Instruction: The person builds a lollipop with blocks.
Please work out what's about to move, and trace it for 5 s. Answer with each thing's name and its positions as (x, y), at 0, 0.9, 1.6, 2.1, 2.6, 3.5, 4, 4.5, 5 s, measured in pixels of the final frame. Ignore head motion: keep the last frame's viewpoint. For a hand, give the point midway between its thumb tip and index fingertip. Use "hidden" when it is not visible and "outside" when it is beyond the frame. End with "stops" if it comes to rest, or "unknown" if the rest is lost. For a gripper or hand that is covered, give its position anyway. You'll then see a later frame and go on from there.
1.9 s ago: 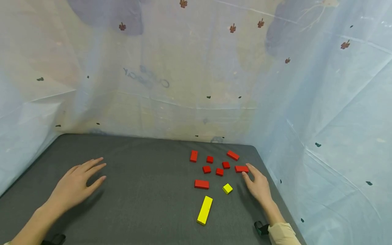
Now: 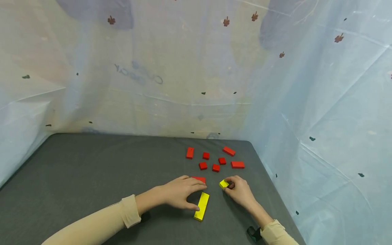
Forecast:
long yellow block: (202, 206) (202, 207) (194, 192) (175, 182) (158, 188) (153, 197) stops
small yellow square block: (224, 184) (223, 184) (215, 175) (194, 163) (173, 162) (158, 174) (156, 177) (155, 180) (154, 180)
left hand: (201, 200) (203, 210) (195, 194) (175, 184) (158, 189) (152, 200) (149, 202) stops
right hand: (222, 187) (222, 187) (213, 176) (193, 164) (171, 164) (156, 176) (154, 177) (152, 180) (151, 180)

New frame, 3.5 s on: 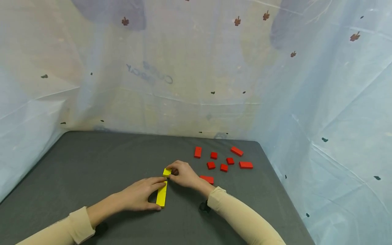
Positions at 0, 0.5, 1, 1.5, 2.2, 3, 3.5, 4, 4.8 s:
red rectangular block: (207, 180) (207, 180) (207, 180) (207, 180) (207, 180) (207, 180) (207, 180) (207, 180) (183, 169)
right hand: (165, 174) (163, 175) (161, 178) (161, 178) (193, 168) (208, 175) (207, 179) (206, 180) (183, 169)

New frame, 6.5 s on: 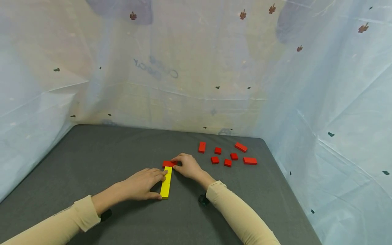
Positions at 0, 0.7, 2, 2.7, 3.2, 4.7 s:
small red square block: (215, 160) (215, 160) (215, 160) (213, 160) (202, 155) (168, 158)
right hand: (169, 165) (169, 165) (212, 161) (211, 161) (200, 157) (165, 158)

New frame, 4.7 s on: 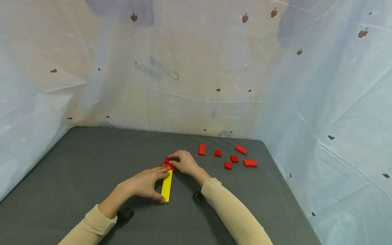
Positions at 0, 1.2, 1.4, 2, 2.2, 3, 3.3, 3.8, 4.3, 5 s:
small red square block: (228, 165) (228, 165) (228, 165) (228, 165) (228, 165) (228, 165) (229, 165) (221, 163) (206, 158) (186, 156)
right hand: (165, 161) (165, 162) (167, 160) (197, 157) (207, 158) (228, 165) (228, 166) (220, 163) (205, 158) (185, 156)

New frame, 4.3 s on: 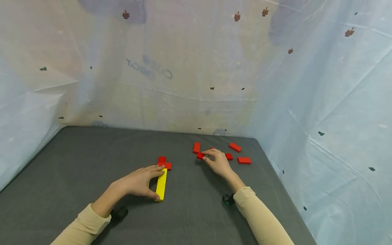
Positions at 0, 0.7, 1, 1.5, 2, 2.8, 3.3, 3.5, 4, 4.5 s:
small red square block: (200, 156) (180, 154) (175, 157) (171, 159) stops
right hand: (199, 156) (179, 154) (174, 157) (170, 159) (168, 160) unknown

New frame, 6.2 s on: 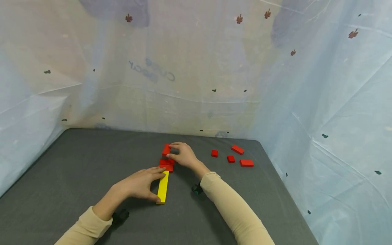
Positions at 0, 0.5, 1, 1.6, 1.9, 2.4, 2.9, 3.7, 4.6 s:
red rectangular block: (167, 150) (158, 155) (156, 157) stops
right hand: (165, 151) (157, 155) (155, 156) (156, 155) (156, 155) (156, 156) (157, 154) (187, 145) (233, 152)

